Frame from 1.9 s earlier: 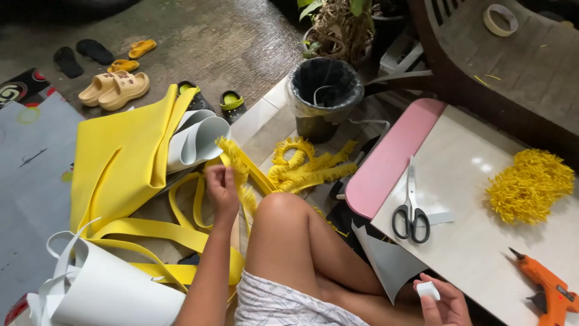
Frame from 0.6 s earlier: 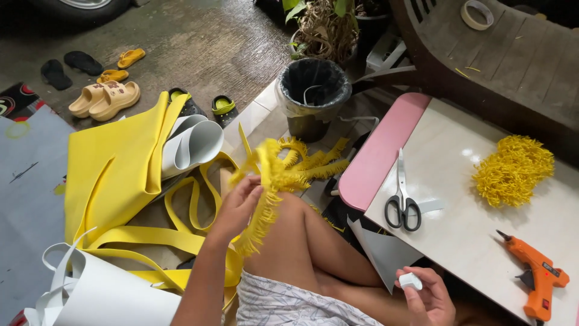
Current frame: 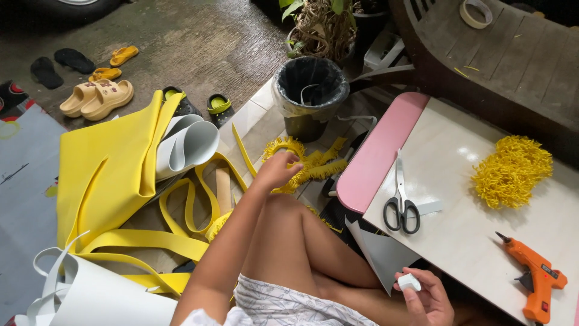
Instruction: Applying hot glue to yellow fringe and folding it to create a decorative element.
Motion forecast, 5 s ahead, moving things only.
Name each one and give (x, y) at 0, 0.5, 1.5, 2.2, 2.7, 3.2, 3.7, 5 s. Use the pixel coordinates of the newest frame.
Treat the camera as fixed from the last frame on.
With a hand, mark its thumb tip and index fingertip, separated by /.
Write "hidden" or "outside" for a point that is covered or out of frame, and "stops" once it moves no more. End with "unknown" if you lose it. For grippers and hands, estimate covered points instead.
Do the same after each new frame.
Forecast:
long yellow fringed foam strip: (220, 226) (219, 230) outside (290, 240) (295, 238) (311, 128) (375, 181) (333, 241)
small white foam roll: (409, 283) (405, 281) (380, 274) (408, 277) (398, 267) (425, 264) (467, 255) hidden
left hand: (298, 168)/(294, 162) (288, 175)/(283, 167) outside (285, 178)/(287, 168) (293, 174)/(290, 174) (283, 111)/(277, 86) (346, 162)/(345, 131) (296, 226)/(301, 210)
right hand: (408, 292)/(410, 273) (404, 291)/(406, 272) (379, 282)/(381, 260) (405, 285)/(409, 269) (393, 273)/(398, 259) (419, 271)/(427, 257) (458, 259)/(474, 251) (386, 305)/(380, 290)

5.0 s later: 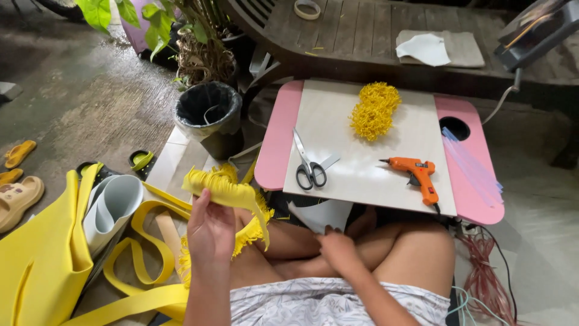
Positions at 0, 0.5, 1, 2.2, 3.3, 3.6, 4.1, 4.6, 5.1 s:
long yellow fringed foam strip: (237, 195) (181, 262) (228, 222) (247, 200) (247, 200) (246, 199) stops
small white foam roll: hidden hidden (343, 190) (320, 191) (316, 188) (308, 198) stops
left hand: (202, 194)/(204, 184) (144, 219)/(167, 206) (255, 257)/(281, 254) (297, 208)/(301, 194) (297, 207)/(302, 195) (300, 201)/(308, 194) (302, 202)/(309, 193) (307, 212)/(302, 193) (309, 212)/(304, 194)
right hand: (327, 244)/(320, 236) (330, 237)/(328, 231) (329, 197)/(331, 180) (324, 194)/(328, 156) (319, 204)/(334, 165) (309, 212)/(325, 169) (309, 213)/(323, 171) (312, 215)/(312, 192) (314, 217)/(314, 194)

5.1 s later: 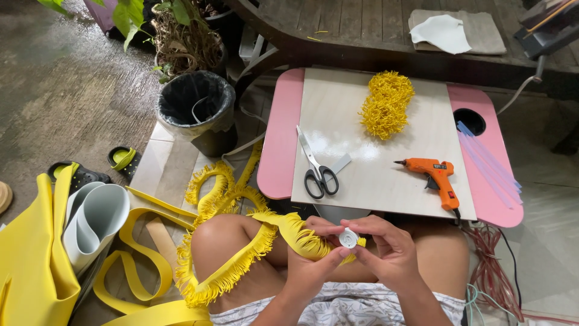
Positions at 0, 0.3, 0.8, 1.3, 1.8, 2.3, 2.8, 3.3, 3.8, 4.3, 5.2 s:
small white foam roll: (348, 238) (348, 238) (348, 237) (337, 239) (339, 243) (347, 237) (347, 237) (350, 242) (354, 234) (364, 190) (363, 189)
left hand: (347, 252)/(340, 230) (348, 253)/(340, 232) (336, 243)/(334, 222) (338, 245)/(327, 219) (336, 243)/(331, 217) (336, 247)/(338, 227) (343, 254)/(334, 229) (341, 253)/(344, 230) (327, 233)/(334, 216) (240, 207)/(256, 180) (304, 251)/(315, 227)
right hand: (351, 255)/(352, 230) (351, 256)/(352, 230) (348, 250)/(348, 227) (339, 251)/(335, 234) (339, 254)/(334, 233) (347, 244)/(337, 226) (350, 249)/(340, 222) (345, 257)/(344, 231) (350, 245)/(351, 222) (357, 197)/(366, 184) (342, 252)/(354, 224)

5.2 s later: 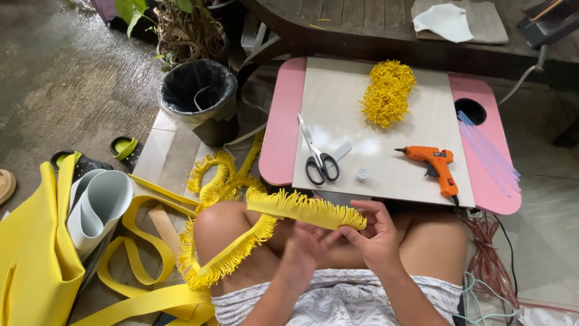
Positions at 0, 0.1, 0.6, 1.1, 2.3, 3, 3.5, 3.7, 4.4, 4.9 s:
long yellow fringed foam strip: (271, 206) (275, 206) (266, 224) (278, 209) (267, 247) (270, 233) (267, 233) (267, 230) (266, 236) (265, 226)
left hand: (304, 230)/(315, 208) (327, 241)/(332, 222) (301, 225)/(294, 214) (278, 214)/(275, 189) (341, 255)/(342, 243) (356, 263)/(355, 250) (343, 252)/(343, 243) (340, 257)/(347, 244) (337, 251)/(341, 240) (338, 257)/(340, 244)
right hand: (341, 233)/(353, 205) (342, 235)/(354, 211) (373, 242)/(383, 211) (480, 249)/(507, 225) (353, 263)/(360, 246) (365, 254)/(362, 250) (355, 255)/(364, 234) (345, 257)/(345, 237) (350, 250)/(346, 240) (341, 257)/(342, 237)

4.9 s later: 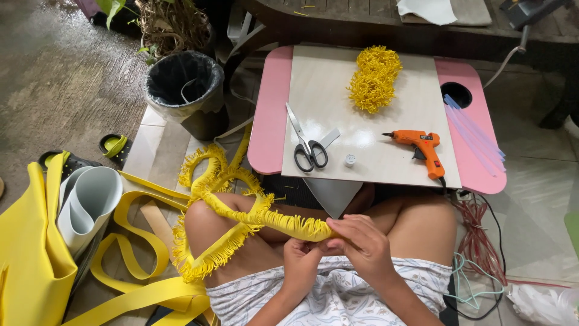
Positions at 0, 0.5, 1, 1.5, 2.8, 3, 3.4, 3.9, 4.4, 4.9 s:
long yellow fringed foam strip: (253, 218) (265, 203) (262, 210) (256, 220) (259, 221) (263, 209) (267, 201) (276, 199) (271, 200) (272, 193)
left hand: (327, 245)/(329, 232) (324, 244)/(320, 229) (301, 231)/(300, 222) (326, 247)/(323, 235) (337, 232)/(330, 221) (340, 207)/(325, 195) (351, 179)/(340, 171) (358, 177)/(349, 162) (352, 181)/(337, 174) (339, 173)/(337, 163)
right hand: (329, 245)/(329, 224) (346, 241)/(339, 236) (352, 229)/(347, 217) (339, 243)/(336, 229) (344, 242)/(344, 224) (344, 214)/(345, 204) (364, 184)/(362, 179) (368, 182)/(374, 182) (362, 198)/(363, 198) (357, 200)/(362, 202)

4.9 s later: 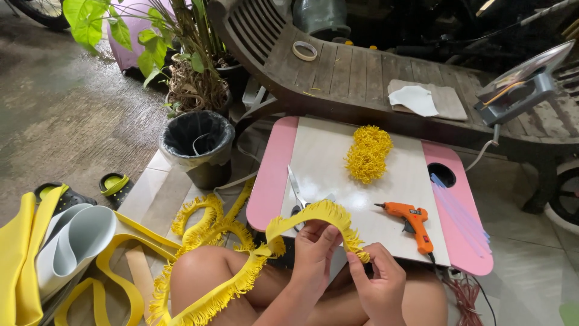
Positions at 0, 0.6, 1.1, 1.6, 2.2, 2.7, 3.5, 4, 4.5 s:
long yellow fringed foam strip: (270, 243) (262, 251) (265, 245) stops
left hand: (334, 230)/(333, 220) (334, 239)/(329, 229) (325, 228)/(324, 222) (348, 256)/(347, 240) (341, 251)/(343, 242) (338, 254)/(341, 246) (344, 259)/(343, 246) (345, 254)/(341, 245) (333, 252)/(329, 241)
right hand: (350, 258)/(355, 260) (344, 270)/(348, 272) (357, 266)/(363, 260) (344, 270)/(356, 241) (348, 262)/(351, 250) (346, 265)/(350, 253) (352, 263)/(351, 263) (351, 259)/(356, 270) (337, 271)/(345, 278)

